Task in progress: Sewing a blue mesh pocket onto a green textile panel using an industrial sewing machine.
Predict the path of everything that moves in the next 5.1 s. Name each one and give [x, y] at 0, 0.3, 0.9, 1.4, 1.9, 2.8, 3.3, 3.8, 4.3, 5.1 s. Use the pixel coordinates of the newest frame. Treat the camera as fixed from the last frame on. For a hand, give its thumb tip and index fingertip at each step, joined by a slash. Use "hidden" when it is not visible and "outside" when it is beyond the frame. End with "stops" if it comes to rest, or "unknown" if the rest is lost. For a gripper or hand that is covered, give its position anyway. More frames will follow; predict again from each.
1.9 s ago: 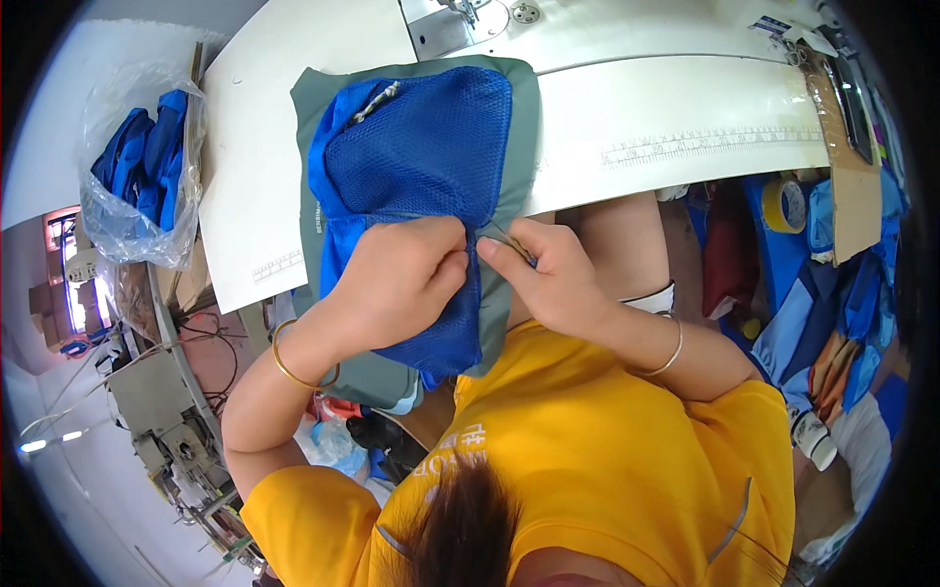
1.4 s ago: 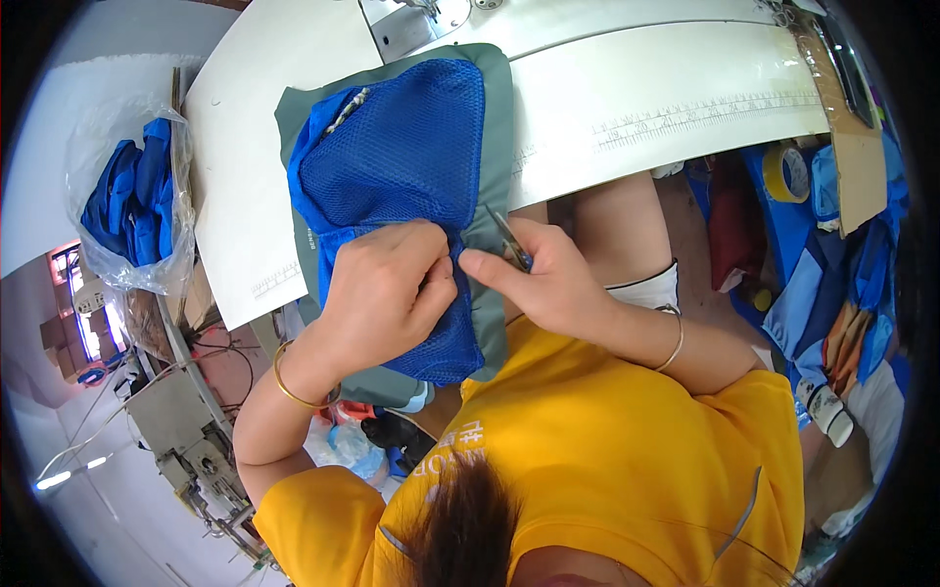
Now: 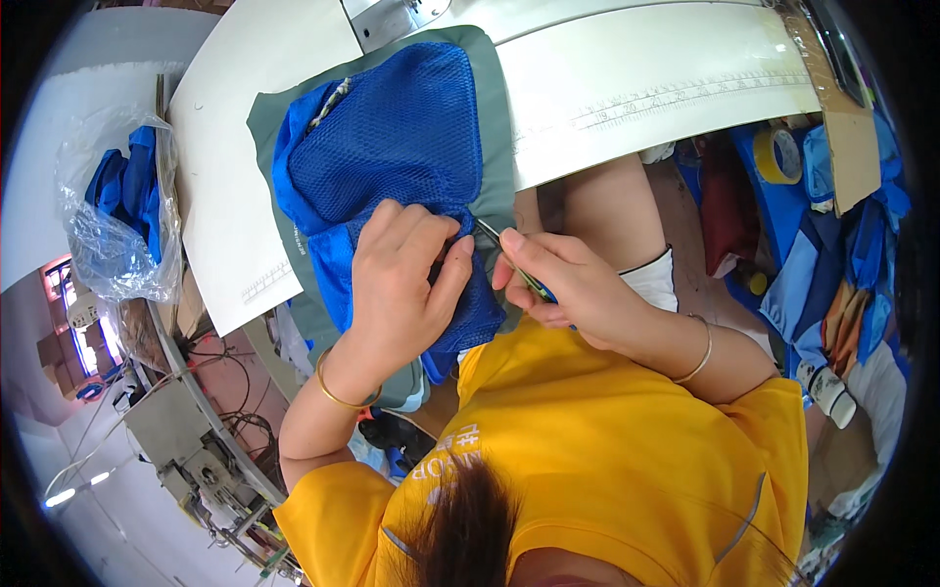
green panel with blue mesh pocket: [394, 191] [393, 191] [392, 191] [391, 184] [392, 192] [384, 199] [383, 202] [381, 208] [394, 208] [394, 213]
metal thread snips: [517, 264] [516, 258] [488, 230] [483, 211] [553, 222] [481, 250] [480, 231] [532, 221] [533, 174] [481, 239]
left hand: [459, 243]/[452, 240] [461, 243]/[454, 240] [463, 242]/[458, 239] [465, 233]/[462, 229] [461, 253]/[454, 245] [447, 242]/[439, 234] [453, 243]/[443, 237] [454, 258]/[444, 251] [445, 260]/[437, 254] [452, 262]/[448, 257]
right hand: [505, 234]/[499, 289] [504, 226]/[500, 283] [487, 225]/[502, 270] [483, 215]/[501, 250] [485, 225]/[518, 222] [495, 243]/[507, 291] [485, 223]/[501, 278] [464, 233]/[502, 223] [509, 198]/[517, 228] [484, 237]/[508, 291]

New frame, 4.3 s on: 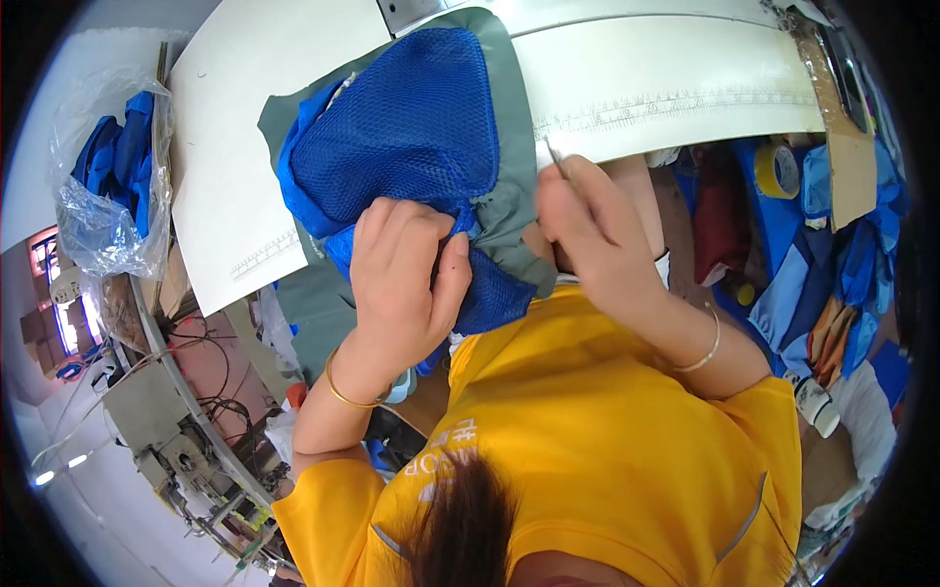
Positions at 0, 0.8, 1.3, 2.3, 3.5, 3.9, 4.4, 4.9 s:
green panel with blue mesh pocket: [408, 185] [407, 190] [404, 188] [405, 185] [372, 199] [354, 181] [467, 158] [475, 93]
metal thread snips: [557, 161] [496, 224] [549, 215] [517, 234] [488, 203] [432, 196] [585, 142] [502, 50]
left hand: [457, 243]/[451, 236] [463, 246]/[461, 239] [463, 251]/[456, 241] [464, 237]/[452, 232] [373, 240]/[363, 236] [389, 306]/[381, 293] [449, 313]/[449, 280] [457, 109]/[438, 18]
right hand: [533, 183]/[534, 215] [501, 222]/[519, 279] [488, 228]/[495, 223] [535, 245]/[545, 228] [441, 216]/[467, 231] [416, 165]/[371, 127] [578, 142]/[578, 94] [526, 45]/outside

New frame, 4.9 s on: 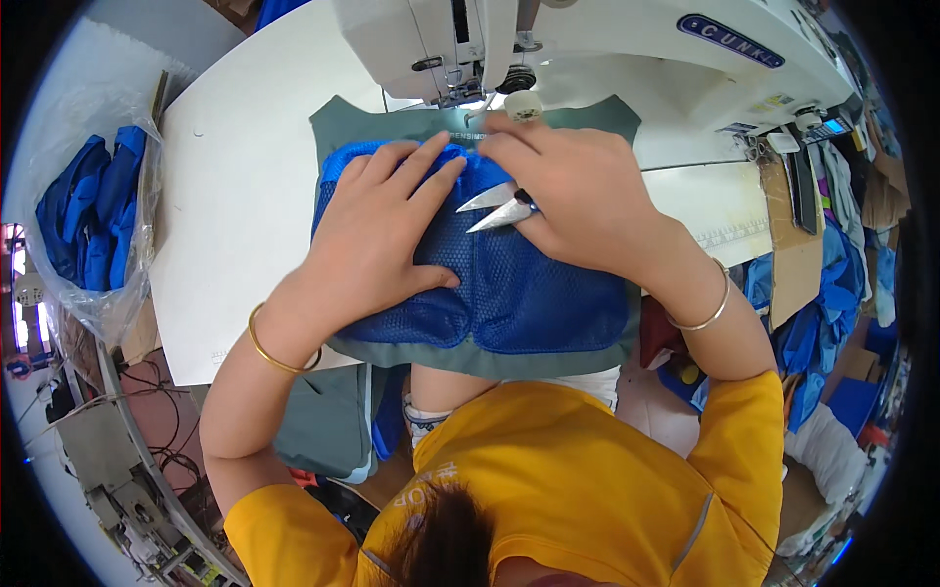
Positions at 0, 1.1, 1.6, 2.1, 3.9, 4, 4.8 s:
green panel with blue mesh pocket: [473, 247] [486, 213] [490, 217] [475, 181] [468, 159] [466, 148] [464, 136]
metal thread snips: [502, 207] [523, 150] [544, 166] [550, 169] [502, 138] [504, 135] [519, 211]
left hand: [452, 254]/[450, 164] [443, 191]/[445, 120] [442, 188]/[452, 134] [421, 156]/[415, 126] [440, 172]/[428, 114] [438, 151]/[423, 104] [443, 202]/[445, 182]
right hand: [523, 202]/[496, 153] [532, 154]/[545, 142] [561, 155]/[533, 131] [567, 152]/[548, 118] [514, 145]/[494, 116] [518, 133]/[496, 104] [523, 176]/[497, 154]

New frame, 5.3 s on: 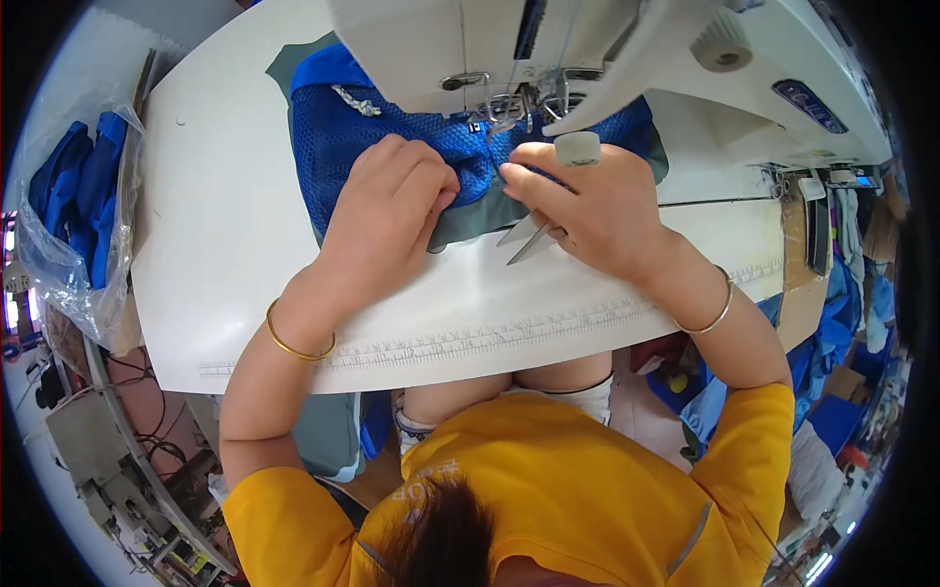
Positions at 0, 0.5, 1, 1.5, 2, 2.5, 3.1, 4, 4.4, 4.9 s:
green panel with blue mesh pocket: [473, 150] [463, 141] [470, 138] [471, 146] [452, 148] [448, 149] [453, 152] [432, 156] stops
metal thread snips: [533, 235] [532, 233] [537, 253] [535, 207] [469, 210] [503, 222] [512, 241] [415, 241] [369, 245] [334, 179]
left hand: [440, 197]/[444, 189] [451, 208]/[451, 196] [470, 198]/[479, 185] [431, 326]/[436, 320] [397, 383]/[409, 374] [436, 445]/[451, 438] [341, 244]/[350, 237] [322, 275]/[320, 272] [247, 250]/[257, 253] [219, 252]/[210, 229]
right hand: [536, 196]/[509, 174] [524, 215]/[508, 183] [519, 225]/[508, 192] [522, 209]/[526, 166] [473, 219]/[494, 203] [484, 241]/[504, 194] [507, 231]/[499, 199] [419, 263]/[427, 224] [371, 259]/[395, 243] [343, 207]/[362, 177]

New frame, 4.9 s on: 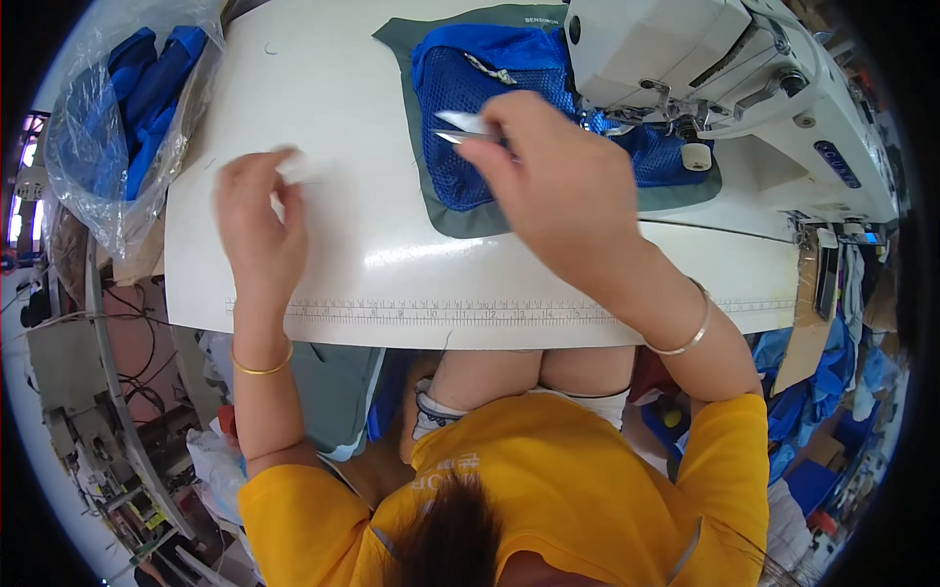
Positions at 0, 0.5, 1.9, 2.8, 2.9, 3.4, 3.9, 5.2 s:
green panel with blue mesh pocket: [561, 106] [561, 106] [581, 148] [595, 151] [595, 152] [598, 149] [592, 148] [586, 153]
metal thread snips: [473, 131] [577, 195] [597, 219] [599, 235] [604, 238] [603, 241] [599, 218] [590, 224]
left hand: [295, 181]/[294, 154] [400, 144]/[395, 146] [552, 140]/[548, 131] [544, 180]/[564, 163] [537, 188]/[558, 173] [549, 191]/[565, 171] [558, 165]/[561, 151] [534, 176]/[558, 141]
right hand: [474, 158]/[500, 136] [558, 208]/[581, 177] [615, 217]/[598, 179] [611, 217]/[591, 191] [615, 218]/[594, 196] [614, 220]/[597, 203] [612, 200]/[595, 174] [589, 209]/[600, 173]

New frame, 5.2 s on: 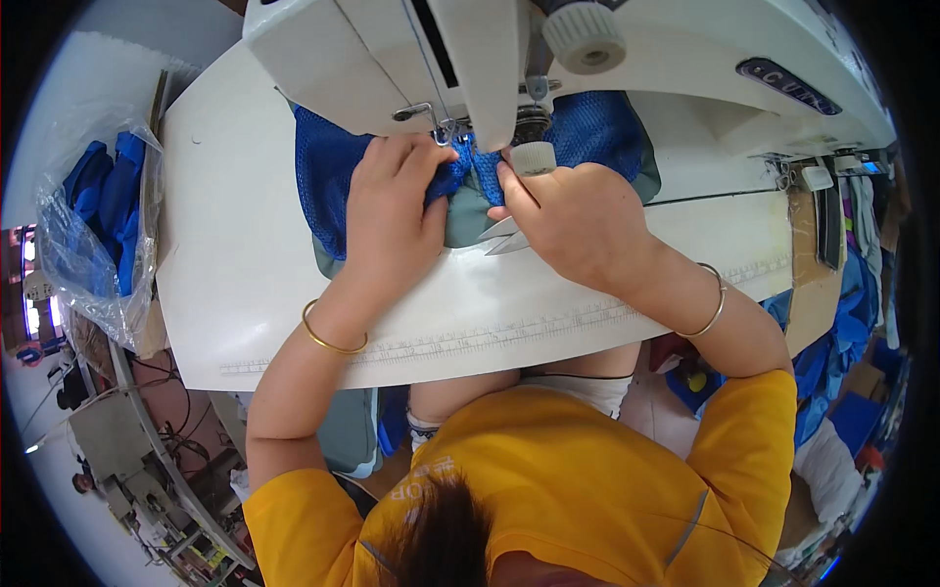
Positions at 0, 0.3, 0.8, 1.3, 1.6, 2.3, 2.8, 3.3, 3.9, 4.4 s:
metal thread snips: [508, 233] [510, 237] [505, 242] [509, 241] [519, 226] [518, 226] [518, 236] [519, 238] [523, 232] [527, 227]
left hand: [438, 199]/[448, 157] [440, 197]/[450, 159] [442, 199]/[452, 161] [443, 219]/[464, 179] [447, 205]/[463, 168] [442, 197]/[454, 169] [451, 203]/[454, 181] [454, 205]/[463, 179] stops
right hand: [502, 218]/[509, 174] [517, 212]/[493, 183] [513, 212]/[473, 191] [512, 222]/[478, 202] [503, 208]/[490, 194] [517, 198]/[489, 186] [513, 200]/[490, 186] [523, 208]/[487, 186] stops

